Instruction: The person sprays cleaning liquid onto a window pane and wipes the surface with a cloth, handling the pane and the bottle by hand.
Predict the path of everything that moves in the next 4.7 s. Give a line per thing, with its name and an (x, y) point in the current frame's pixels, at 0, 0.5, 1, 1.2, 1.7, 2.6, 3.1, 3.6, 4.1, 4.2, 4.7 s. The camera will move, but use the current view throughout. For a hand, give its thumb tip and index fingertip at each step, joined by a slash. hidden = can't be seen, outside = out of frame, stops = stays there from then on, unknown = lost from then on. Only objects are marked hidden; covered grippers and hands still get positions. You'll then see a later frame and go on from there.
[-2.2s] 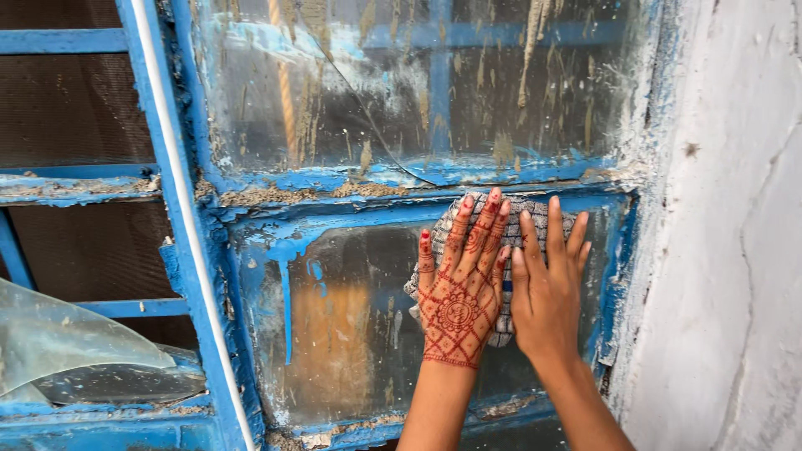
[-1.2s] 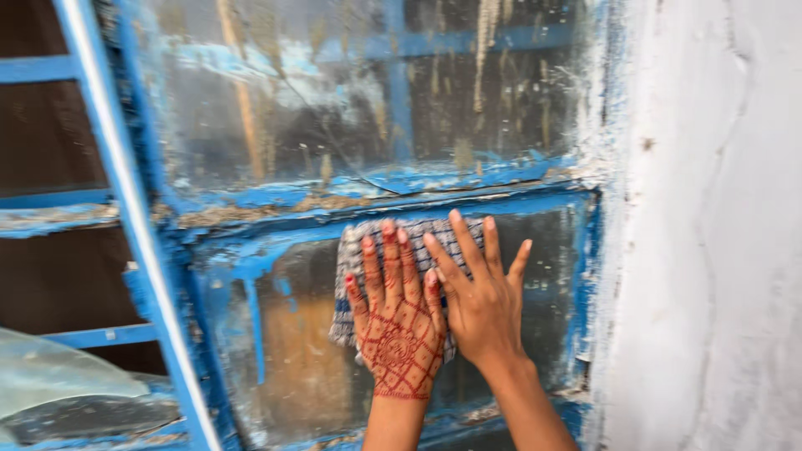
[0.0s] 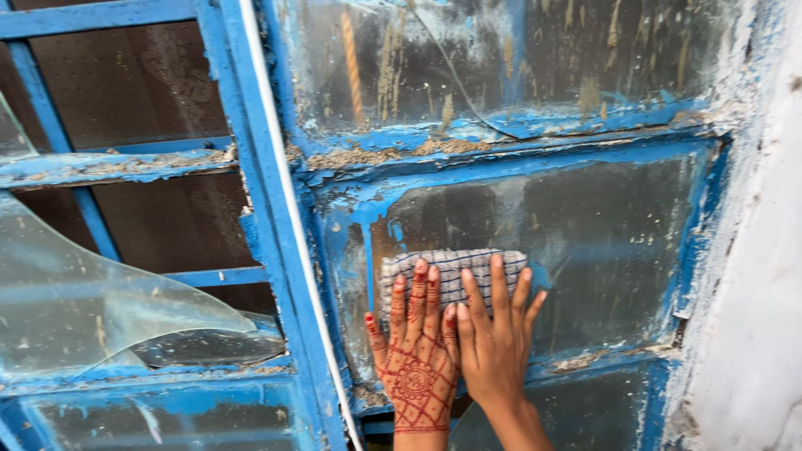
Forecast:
checkered cloth: (454, 301) (420, 306) (612, 300) (625, 303) (477, 290) (434, 240) (621, 233) (581, 284) (498, 291) (511, 306) (529, 262)
left hand: (448, 311)/(428, 270) (436, 310)/(398, 275) (636, 301)/(617, 260) (648, 304)/(631, 263) (475, 292)/(449, 253) (448, 232)/(404, 192) (658, 237)/(646, 184) (412, 307)/(388, 262) (435, 346)/(385, 280) (432, 344)/(380, 281) (439, 338)/(381, 279)
right hand: (462, 313)/(466, 274) (451, 312)/(440, 279) (642, 303)/(643, 270) (654, 308)/(656, 273) (492, 301)/(493, 261) (466, 239)/(452, 201) (660, 244)/(665, 206) (552, 307)/(539, 267) (436, 334)/(456, 272) (460, 340)/(478, 282) (471, 283)/(505, 233)

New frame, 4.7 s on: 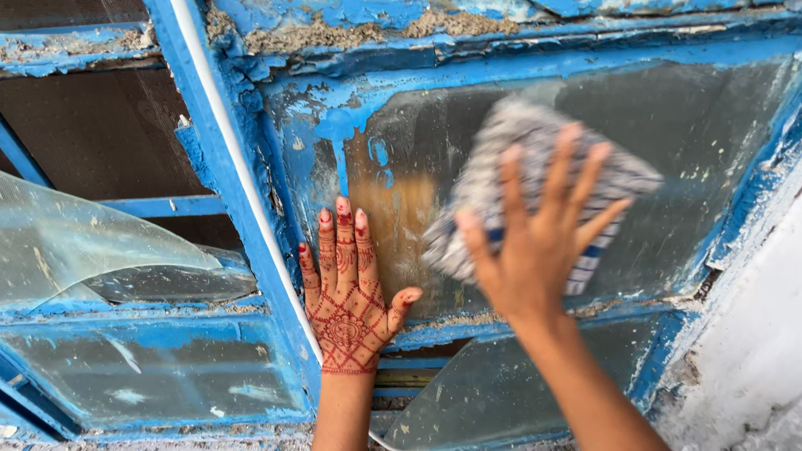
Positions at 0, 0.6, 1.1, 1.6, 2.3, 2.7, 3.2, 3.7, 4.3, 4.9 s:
checkered cloth: (539, 198) (613, 164) (688, 176) (536, 223) (435, 242) (637, 205) (588, 168) (571, 252) (623, 170) (412, 187)
left hand: (422, 283)/(356, 213) (422, 283)/(353, 213) (421, 287)/(356, 211) (421, 304)/(358, 221) (403, 318)/(337, 235) (422, 285)/(361, 230) (412, 308)/(348, 242) (419, 324)/(352, 249) (411, 327)/(347, 256) (397, 344)/(322, 281)
right hand: (465, 221)/(513, 160) (560, 162)/(627, 111) (642, 180)/(702, 124) (487, 230)/(511, 174) (381, 296)/(357, 256) (593, 204)/(637, 150) (529, 183)/(542, 116) (512, 261)/(552, 209) (564, 167)/(613, 102) (378, 217)/(343, 173)

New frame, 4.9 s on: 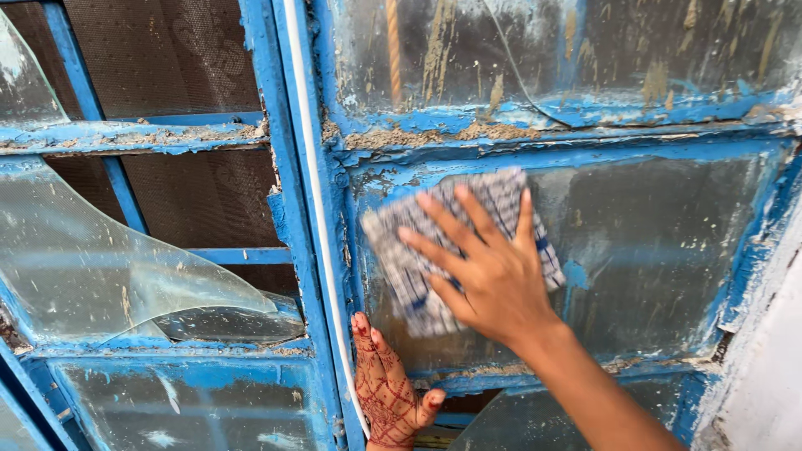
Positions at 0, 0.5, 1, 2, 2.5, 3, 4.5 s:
checkered cloth: (461, 251) (443, 292) (460, 319) (579, 244) (652, 296) (554, 406) outside
left hand: (441, 391)/(375, 329) (441, 397)/(374, 328) (449, 382)/(389, 313) (506, 336)/(453, 277) (513, 345)/(459, 272) (526, 388)/(492, 327) outside
right hand: (430, 274)/(406, 238) (414, 305)/(391, 273) (444, 355)/(427, 315) (542, 258)/(544, 209) (612, 298)/(643, 257) (551, 437)/(527, 388) outside

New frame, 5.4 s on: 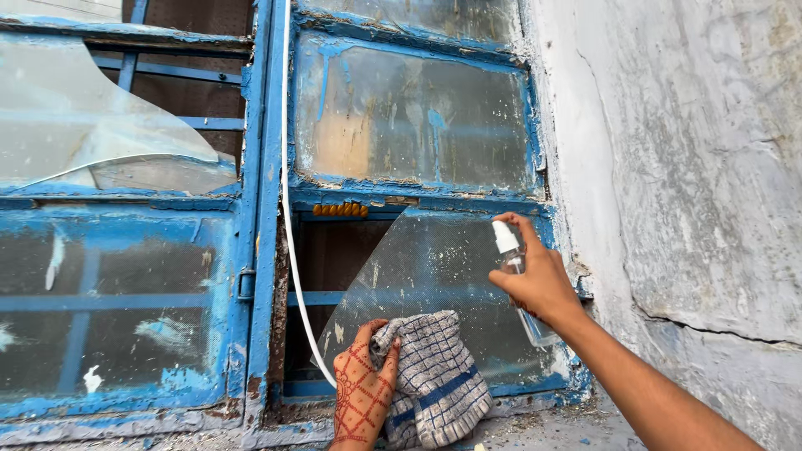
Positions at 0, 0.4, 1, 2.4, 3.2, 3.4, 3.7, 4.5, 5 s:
checkered cloth: (432, 378) (431, 374) (430, 378) (436, 386) (418, 405) (419, 366) (418, 326) (419, 352) (466, 291)
clear spray bottle with white nozzle: (524, 286) (496, 305) (583, 321) (251, 391) (257, 395) stops
left hand: (399, 336)/(388, 320) (395, 336)/(386, 321) (398, 340)/(388, 323) (392, 376)/(378, 351) (384, 371)/(376, 351) (398, 335)/(385, 316) (405, 352)/(372, 305) (394, 420)/(345, 319) (397, 428)/(347, 317)
right hand: (494, 274)/(500, 221) (467, 293)/(465, 237) (559, 312)/(563, 255) (219, 404)/(295, 304) (361, 313)/(376, 288) (402, 382)/(410, 309) (443, 357)/(391, 318) (422, 389)/(401, 343) (431, 311)/(438, 265)

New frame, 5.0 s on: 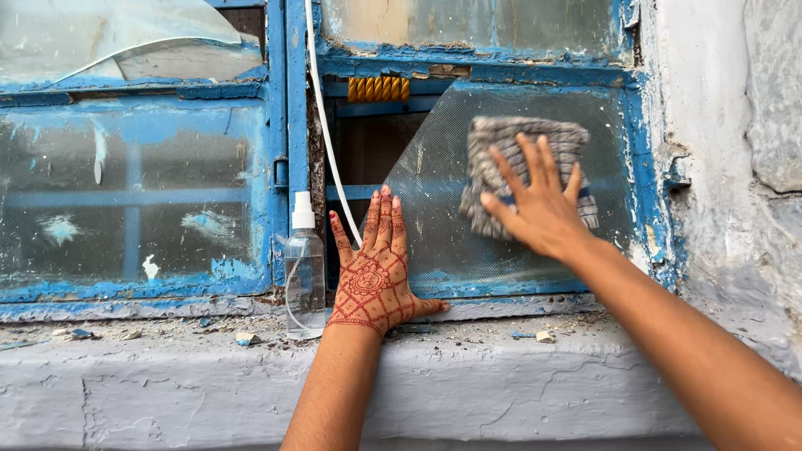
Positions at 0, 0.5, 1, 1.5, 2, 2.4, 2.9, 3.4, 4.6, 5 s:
checkered cloth: (529, 178) (523, 220) (530, 226) (531, 226) (530, 225) (530, 225) (530, 225) (532, 224) (530, 224) (532, 207)
clear spray bottle with white nozzle: (305, 269) (305, 269) (287, 265) (337, 262) (314, 270) (304, 260) (309, 258) (320, 257) (328, 259) (305, 253)
left hand: (449, 316)/(391, 201) (348, 238)/(314, 177) (327, 246)/(273, 184) (371, 263)/(385, 190) (344, 270)/(367, 212) (331, 245)/(362, 197) (330, 242)/(353, 188) (346, 239)/(342, 186) (355, 253)/(352, 188) (328, 256)/(290, 177)
right hand: (486, 201)/(495, 150) (486, 257)/(485, 204) (491, 261)/(489, 206) stops

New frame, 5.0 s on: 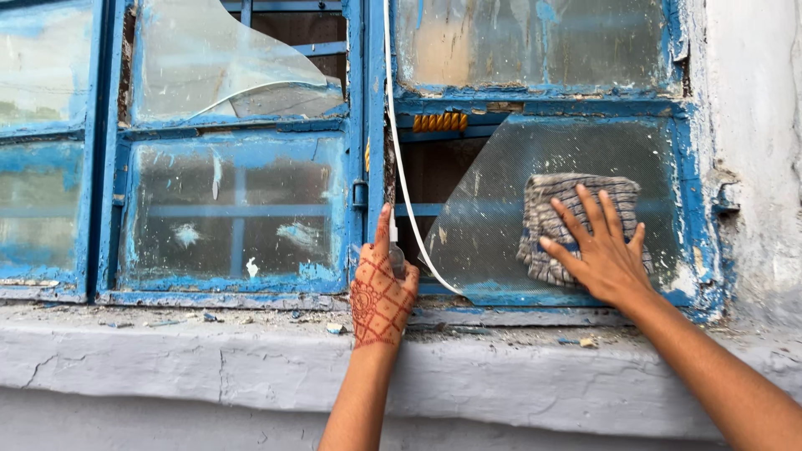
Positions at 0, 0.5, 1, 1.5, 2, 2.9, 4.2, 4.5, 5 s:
checkered cloth: (581, 229) (514, 257) (557, 198) (639, 219) (511, 212) (640, 250) (503, 242) (596, 213) (488, 239)
clear spray bottle with white nozzle: (392, 263) (389, 269) (396, 269) (427, 267) (427, 275) (431, 272) (425, 270) (429, 269) (422, 273)
left hand: (406, 266)/(382, 204) (404, 267)/(377, 206) (412, 270)/(383, 206) (440, 267)/(419, 203) (437, 272)/(420, 208) (441, 270)/(422, 203) (438, 271)/(419, 203) (441, 269)/(422, 203) (434, 272)/(415, 204)
right hand: (544, 249)/(555, 202) (502, 294)/(479, 257) (512, 213)/(526, 170) (611, 231)/(612, 190) (505, 233)/(480, 203) (609, 271)/(617, 218) (472, 275)/(464, 228) (576, 238)/(571, 190) (469, 282)/(439, 244)

